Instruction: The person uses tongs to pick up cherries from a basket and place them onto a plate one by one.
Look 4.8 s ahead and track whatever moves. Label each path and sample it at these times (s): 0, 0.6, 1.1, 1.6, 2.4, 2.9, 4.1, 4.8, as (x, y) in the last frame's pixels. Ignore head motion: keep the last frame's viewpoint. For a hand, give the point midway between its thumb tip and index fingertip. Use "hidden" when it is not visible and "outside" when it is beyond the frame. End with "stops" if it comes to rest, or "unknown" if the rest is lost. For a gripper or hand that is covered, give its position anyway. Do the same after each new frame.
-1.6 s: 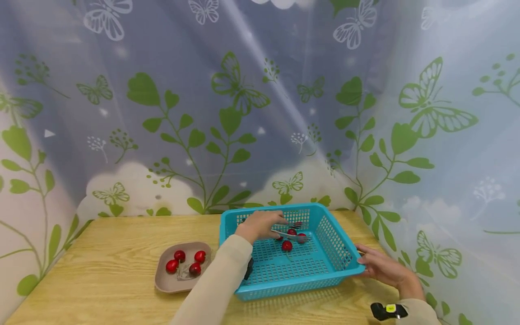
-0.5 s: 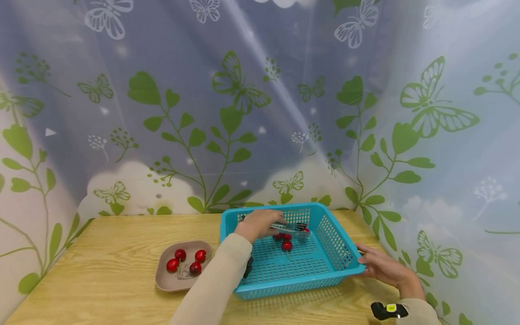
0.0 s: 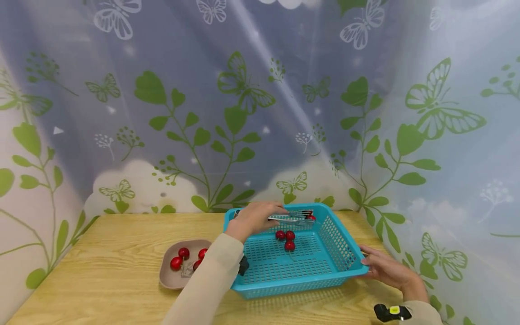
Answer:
metal tongs: (283, 217) (270, 212) (256, 208) (244, 206) (216, 213) (204, 223) (161, 243) (155, 246)
red cherry: (311, 218) (304, 211) (293, 204) (279, 200) (255, 203) (242, 210) (202, 228) (195, 231)
left hand: (284, 217) (273, 213) (260, 209) (247, 208) (223, 215) (210, 223) (172, 241) (166, 243)

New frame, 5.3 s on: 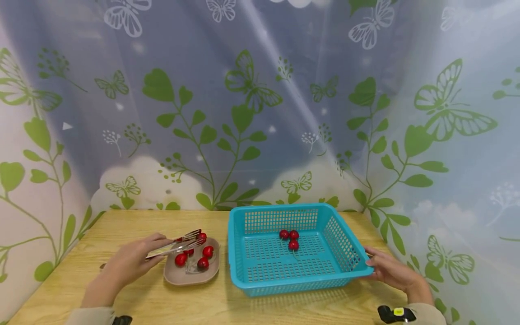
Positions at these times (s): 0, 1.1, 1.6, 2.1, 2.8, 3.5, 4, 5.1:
metal tongs: (164, 248) (166, 247) (167, 246) (171, 242) (176, 238) (201, 226) (219, 221) (244, 221)
red cherry: (202, 237) (198, 249) stops
left hand: (176, 245) (176, 245) (178, 243) (182, 240) (189, 235) (213, 224) (230, 221) (253, 220)

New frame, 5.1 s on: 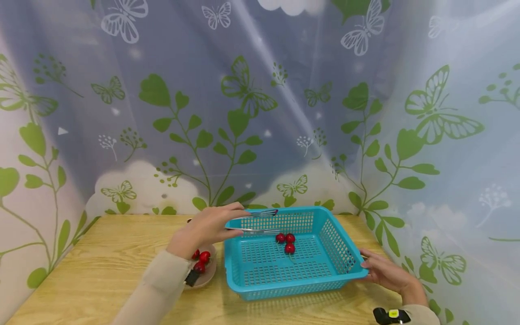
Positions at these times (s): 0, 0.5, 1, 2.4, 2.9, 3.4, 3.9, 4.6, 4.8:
metal tongs: (240, 224) (251, 222) (263, 226) (274, 232) (274, 233) (275, 226) (267, 215) (248, 208) (243, 208)
red cherry: (289, 248) (289, 248) (289, 248) (289, 249) (290, 248) (295, 234) (293, 221) (278, 210) (274, 208)
left hand: (249, 223) (262, 221) (270, 225) (281, 235) (282, 235) (282, 227) (276, 218) (256, 210) (252, 210)

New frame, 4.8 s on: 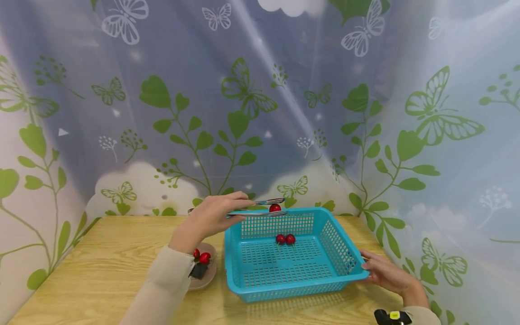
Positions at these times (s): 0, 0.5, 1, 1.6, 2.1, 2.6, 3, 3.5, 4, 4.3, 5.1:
metal tongs: (244, 209) (227, 217) (209, 227) (190, 236) (180, 241) (175, 242) (166, 246) (166, 251) (168, 252) (167, 251) (170, 245)
red cherry: (275, 209) (261, 215) (245, 222) (226, 230) (218, 233) (210, 236) (201, 239) (200, 246) (201, 252) stops
left hand: (252, 211) (235, 218) (219, 227) (200, 237) (193, 239) (186, 241) (180, 244) (180, 248) (181, 249) (181, 247) (182, 242)

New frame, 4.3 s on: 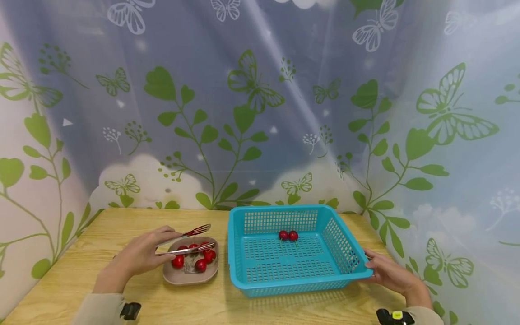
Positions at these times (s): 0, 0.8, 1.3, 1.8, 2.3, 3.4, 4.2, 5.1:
metal tongs: (171, 245) (173, 239) (182, 234) (202, 229) (222, 221) (248, 219) (260, 215) (265, 216)
left hand: (184, 241) (186, 236) (194, 232) (215, 226) (232, 219) (256, 218) (266, 213) (270, 217)

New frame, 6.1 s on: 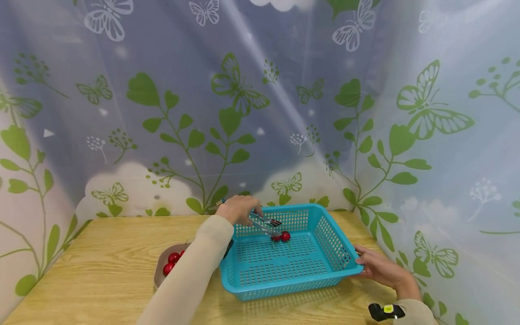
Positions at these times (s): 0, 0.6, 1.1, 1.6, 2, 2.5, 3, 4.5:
metal tongs: (256, 219) (261, 222) (262, 222) (277, 231) (296, 243) (305, 247) (301, 243) (281, 222)
red cherry: (275, 237) (280, 236) (304, 244) (328, 267) (328, 267) (328, 267) (325, 262) (316, 225)
red cherry: (285, 237) (290, 236) (309, 234) stops
left hand: (259, 220) (262, 224) (265, 223) (280, 231) (294, 243) (303, 248) (302, 243) (283, 222)

